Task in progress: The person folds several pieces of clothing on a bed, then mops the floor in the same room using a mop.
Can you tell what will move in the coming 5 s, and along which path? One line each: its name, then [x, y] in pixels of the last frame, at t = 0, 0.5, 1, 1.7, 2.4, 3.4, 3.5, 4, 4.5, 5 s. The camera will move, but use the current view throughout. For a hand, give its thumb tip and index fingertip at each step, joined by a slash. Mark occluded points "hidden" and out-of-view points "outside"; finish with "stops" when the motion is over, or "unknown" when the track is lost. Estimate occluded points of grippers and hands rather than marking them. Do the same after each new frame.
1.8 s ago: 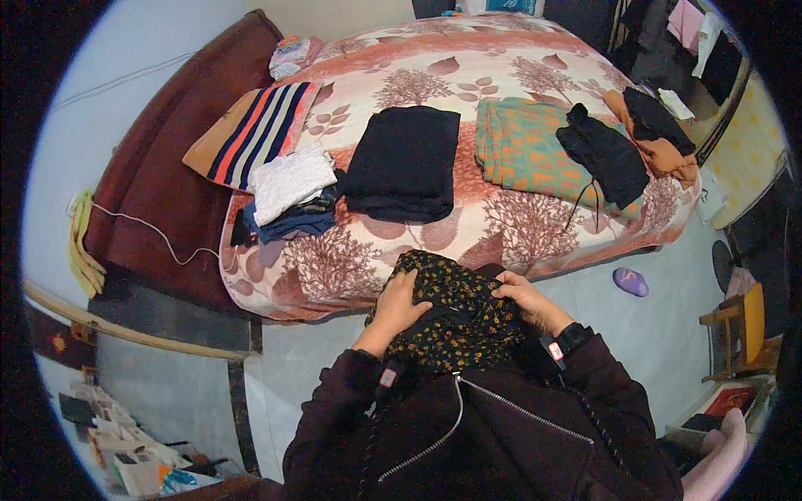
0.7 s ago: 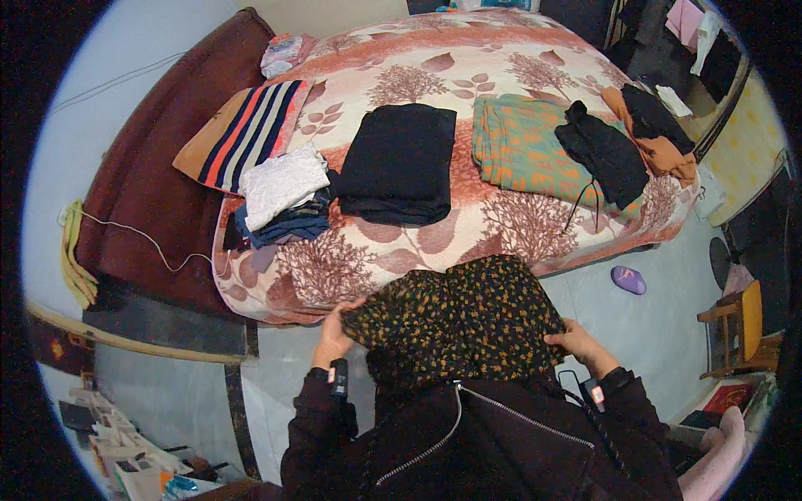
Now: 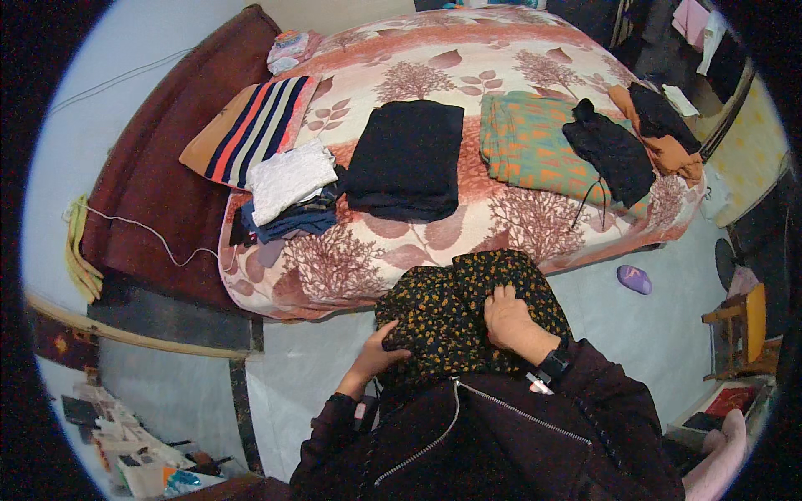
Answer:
black floral garment: [466, 316] [485, 310] [441, 311] [436, 318] [425, 320] [405, 140] stops
plain black garment: [612, 153] [612, 153] [612, 153] [612, 153] [612, 153] [612, 153] [612, 153] [612, 153] [607, 147] [553, 178]
left hand: [409, 355]/[399, 319] [371, 345]/[368, 321] [364, 318]/[366, 311] [380, 296]/[391, 299] [388, 325]/[401, 327] [403, 172]/[385, 150] [430, 197]/[407, 150] [414, 188]/[402, 156] [414, 189]/[401, 162] [447, 200]/[417, 164]
right hand: [493, 323]/[491, 296] [604, 278]/[594, 266] [475, 330]/[465, 309] [484, 306]/[482, 314] [470, 336]/[455, 321] [454, 182]/[458, 181] [465, 198]/[470, 195] [562, 188]/[571, 188] [607, 176]/[613, 152] [551, 212]/[549, 199]

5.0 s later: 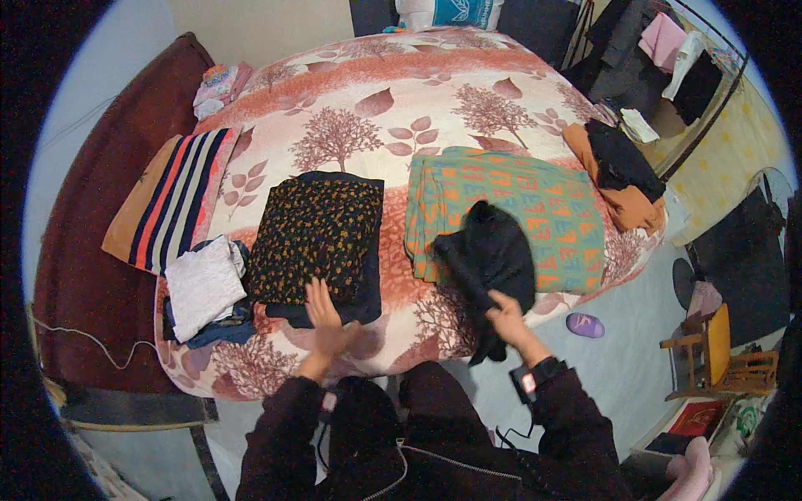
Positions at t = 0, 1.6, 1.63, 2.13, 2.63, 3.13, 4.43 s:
plain black garment: [491, 269] [378, 430] [373, 430] [414, 411] [473, 412] [503, 403] [357, 414]
left hand: [365, 316]/[327, 279] [305, 423]/[298, 409] [287, 421]/[285, 408] [281, 428]/[285, 422] [372, 418]/[359, 389] [327, 418]/[293, 387] [299, 446]/[330, 417]
right hand: [487, 313]/[485, 293] [443, 406]/[447, 386] [451, 402]/[453, 383] [548, 388]/[540, 368] [598, 446]/[609, 393] [613, 372]/[630, 332] [381, 422]/[401, 384]

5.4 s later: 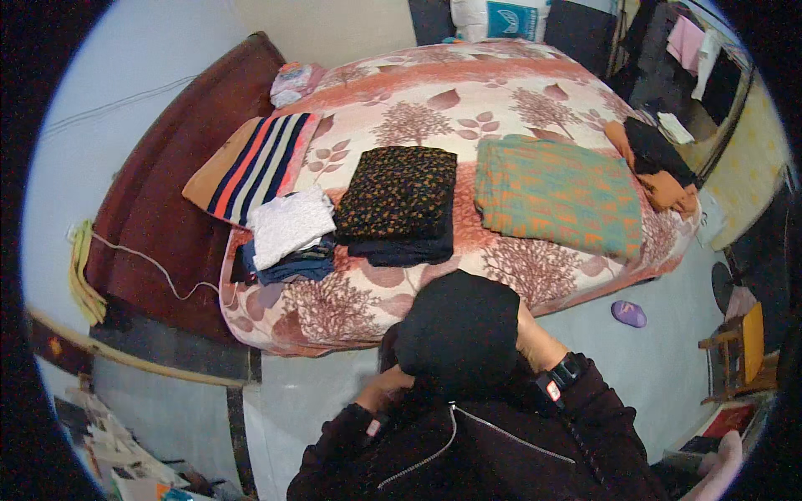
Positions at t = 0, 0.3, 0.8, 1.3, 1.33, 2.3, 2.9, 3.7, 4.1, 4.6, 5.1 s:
plain black garment: [459, 332] [435, 338] [442, 334] [305, 217] [295, 209] [286, 229] stops
green and orange patterned cloth: [559, 193] [559, 193] [559, 193] [559, 193] [559, 193] [559, 193] [559, 193] [559, 193] [559, 193] [554, 197] [533, 253]
left hand: [419, 377]/[423, 357] [407, 350]/[417, 339] [422, 341]/[435, 334] [276, 217]/[275, 201] [266, 209]/[264, 195] [358, 238]/[346, 238] [388, 254]/[363, 222] [349, 237]/[354, 235] [351, 252]/[346, 232] [373, 284]/[375, 286] [453, 293]/[461, 294]
right hand: [486, 301]/[473, 291] [468, 345]/[460, 322] [459, 324]/[455, 310] [497, 348]/[502, 322] [497, 350]/[502, 324] [487, 342]/[489, 324] [484, 329]/[489, 310] [423, 209]/[429, 209] [424, 212]/[431, 205] [536, 224]/[535, 222] [532, 312]/[523, 314]

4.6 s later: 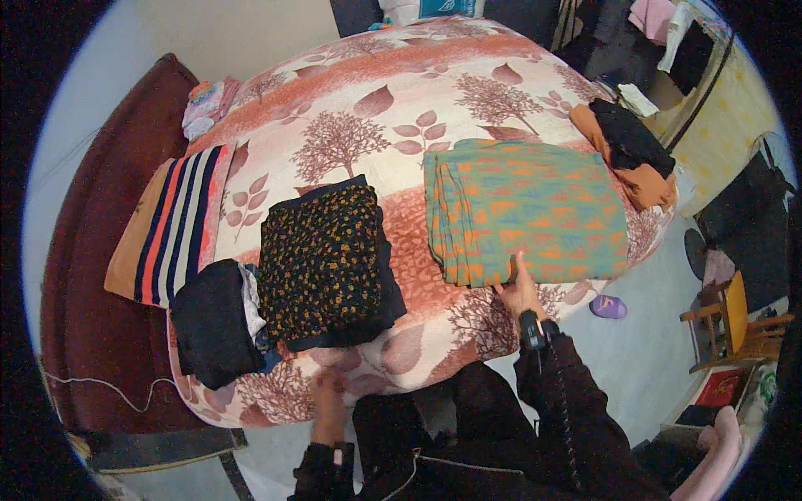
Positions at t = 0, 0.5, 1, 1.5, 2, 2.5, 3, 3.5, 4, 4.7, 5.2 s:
green and orange patterned cloth: [524, 213] [511, 301] [501, 376] [529, 431] [468, 413] [400, 460] [421, 426] [407, 434] [403, 442] [413, 411] [397, 418]
left hand: [329, 367]/[331, 367] [424, 389]/[432, 376] [454, 446]/[457, 428] [461, 485]/[498, 485] outside/[376, 447] [330, 484]/[354, 457] [342, 465]/[348, 446] [409, 464]/[405, 447] [267, 495]/[239, 469] [340, 482]/[345, 470] [153, 475]/[158, 453]
right hand: [510, 262]/[506, 256] [517, 376]/[506, 375] [520, 441]/[518, 450] [571, 411]/[558, 393] outside/[431, 477] outside/[421, 492] [521, 398]/[516, 392] [432, 493]/[441, 448] [563, 370]/[560, 368] [554, 403]/[547, 405] [712, 310]/[702, 292]

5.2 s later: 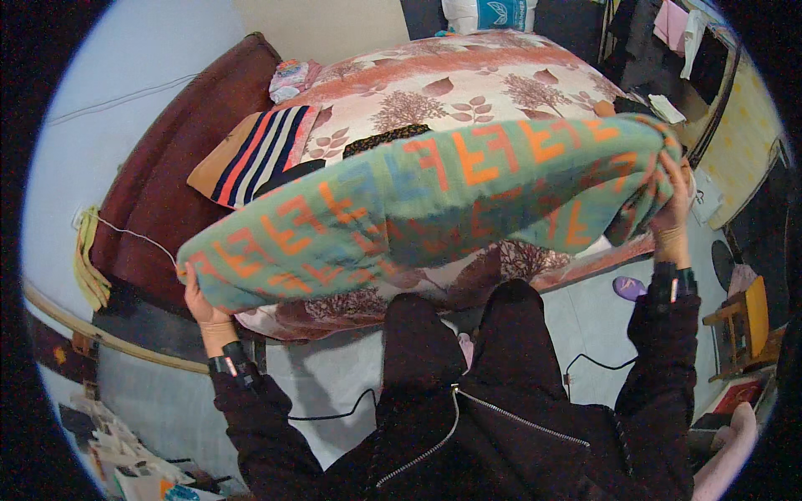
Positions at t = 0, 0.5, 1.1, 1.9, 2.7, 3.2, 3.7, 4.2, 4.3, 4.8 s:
green and orange patterned cloth: [432, 203] [456, 328] [452, 320] [455, 321] [441, 276] [443, 278] [443, 266] [459, 296] [446, 292] [398, 306]
left hand: [192, 264]/[212, 246] [325, 375]/[335, 369] [298, 346]/[300, 330] [306, 410]/[296, 395] [305, 315]/[317, 317] [351, 330]/[358, 333] [320, 323]/[319, 306] [375, 341]/[372, 323] [380, 337]/[377, 319] [366, 339]/[375, 324]
right hand: [662, 157]/[651, 149] [594, 323]/[590, 328] [616, 276]/[608, 268] [628, 312]/[622, 305] [566, 273]/[566, 255] [557, 277]/[546, 279] [618, 232]/[608, 226] [565, 222]/[574, 215] [492, 231]/[499, 205] [435, 309]/[445, 282]

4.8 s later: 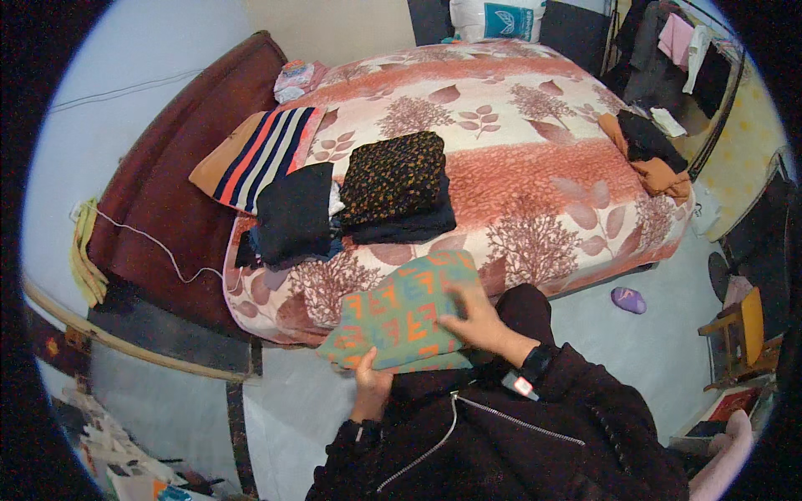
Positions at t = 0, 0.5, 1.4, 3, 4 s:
green and orange patterned cloth: [403, 313] [430, 293] [517, 76] [439, 126] hidden
left hand: [374, 346]/[382, 332] [378, 299]/[385, 288] [385, 328]/[394, 331] [355, 464]/[360, 460] outside
right hand: [444, 318]/[454, 291] [522, 292]/[503, 290] [580, 94]/[577, 90] [395, 252]/[401, 256] [203, 371]/[213, 374]

